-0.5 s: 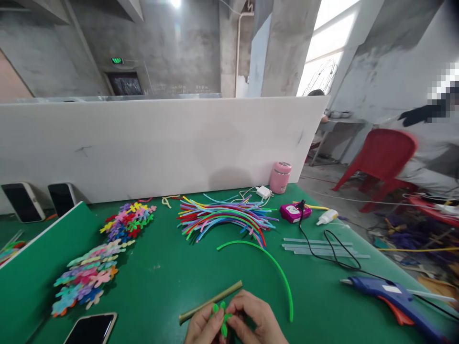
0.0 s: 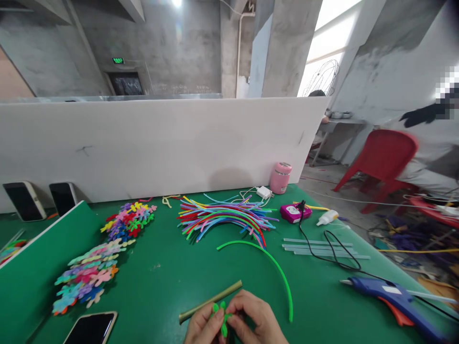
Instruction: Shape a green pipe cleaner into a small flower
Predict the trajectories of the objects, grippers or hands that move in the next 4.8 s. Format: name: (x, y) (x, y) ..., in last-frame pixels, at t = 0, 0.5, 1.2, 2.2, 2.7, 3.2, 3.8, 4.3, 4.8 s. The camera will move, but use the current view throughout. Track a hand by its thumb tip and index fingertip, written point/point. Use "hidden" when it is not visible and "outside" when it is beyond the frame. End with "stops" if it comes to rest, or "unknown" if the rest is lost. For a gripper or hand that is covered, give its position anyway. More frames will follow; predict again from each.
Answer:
green pipe cleaner flower: (222, 316) (220, 308) (224, 303) (227, 312) (225, 301) (221, 315) (220, 310) stops
right hand: (230, 316)/(229, 324) (226, 319)/(228, 319) (230, 309)/(231, 318) (231, 307)/(240, 324) (229, 306)/(234, 318) (226, 325)/(230, 332) (226, 307)/(232, 324) (223, 318)/(232, 335) (226, 312)/(234, 326)

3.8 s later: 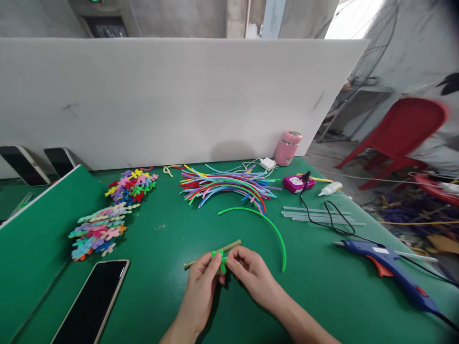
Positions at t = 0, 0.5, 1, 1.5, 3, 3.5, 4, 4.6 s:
left hand: (222, 254)/(222, 270) (223, 256)/(223, 271) (222, 257)/(224, 270) (230, 263)/(230, 278) (218, 256)/(224, 270) (219, 257)/(220, 275) (223, 257)/(223, 273) (225, 259)/(229, 271)

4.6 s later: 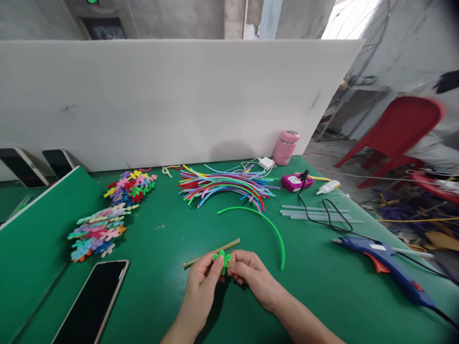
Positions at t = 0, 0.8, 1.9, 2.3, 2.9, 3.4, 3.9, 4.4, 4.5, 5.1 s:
green pipe cleaner flower: (223, 261) (228, 258) (227, 258) (227, 258) (228, 262) (225, 264) (225, 263) (225, 260) (225, 255) (225, 251)
left hand: (224, 257)/(227, 269) (225, 258)/(227, 266) (229, 263)/(228, 272) (228, 263)/(228, 274) (228, 261)/(225, 278) (223, 258)/(224, 270) (224, 259)/(224, 274) (220, 253)/(223, 268) (212, 249)/(221, 262) (224, 256)/(225, 269)
right hand: (226, 263)/(232, 276) (228, 256)/(231, 265) (227, 257)/(228, 262) (228, 258)/(227, 263) (231, 260)/(230, 269) (228, 252)/(231, 266) (227, 258)/(235, 272) (229, 254)/(234, 269) (231, 251)/(232, 265) (238, 250)/(227, 246)

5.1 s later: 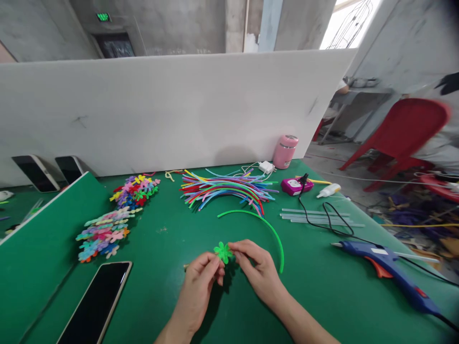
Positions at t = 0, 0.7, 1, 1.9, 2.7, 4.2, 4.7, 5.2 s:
green pipe cleaner flower: (223, 252) (226, 275) (222, 285) (224, 277) (222, 268) (191, 246) stops
left hand: (222, 257)/(222, 270) (229, 282)/(229, 298) (223, 291)/(225, 301) (225, 282)/(224, 281) (219, 264)/(218, 277) (192, 240)/(187, 261) (182, 245)/(188, 244) (193, 247)/(193, 244)
right hand: (236, 251)/(225, 248) (227, 271)/(230, 277) (226, 277)/(227, 288) (227, 275)/(229, 278) (229, 259)/(224, 257) (235, 252)/(230, 253) (235, 249)/(231, 253) (232, 250)/(229, 256)

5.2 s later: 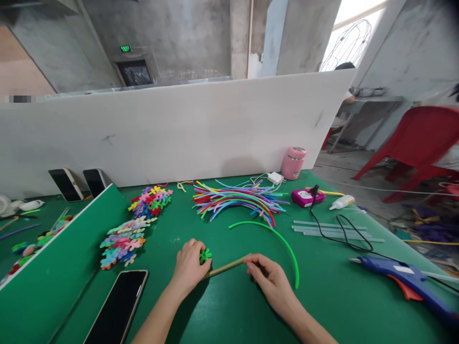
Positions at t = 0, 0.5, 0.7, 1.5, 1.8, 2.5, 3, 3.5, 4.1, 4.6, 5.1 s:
left hand: (206, 258)/(206, 254) (202, 262)/(201, 257) (202, 262)/(201, 260) (203, 261)/(203, 253) (206, 257)/(208, 262) (211, 261)/(211, 270) (209, 258)/(210, 263) (202, 251)/(205, 261) (197, 254)/(200, 247) (199, 256)/(201, 250) (206, 259)/(207, 254)
right hand: (246, 262)/(243, 267) (221, 256)/(214, 250) (213, 254)/(204, 247) (215, 260)/(207, 255) (214, 255)/(209, 251) (212, 255)/(214, 263) (210, 250)/(212, 259) (207, 248)/(212, 257) (244, 262)/(232, 243) unknown

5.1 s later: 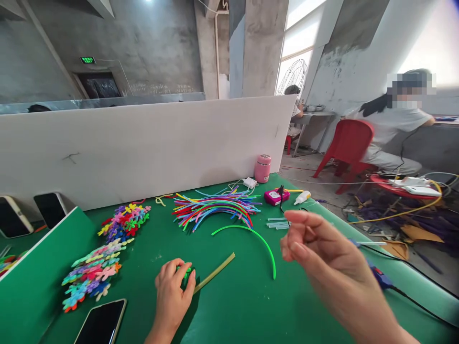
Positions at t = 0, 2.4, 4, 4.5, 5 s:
long green pipe cleaner: (256, 233) (249, 235) (241, 296) (229, 286) (244, 257)
left hand: (191, 272)/(192, 266) (240, 293)/(243, 286) (226, 275)/(240, 285) unknown
right hand: (296, 253)/(287, 232) (257, 244)/(249, 238) (244, 257)/(236, 263) (241, 268)/(229, 265) (256, 239)/(252, 232)

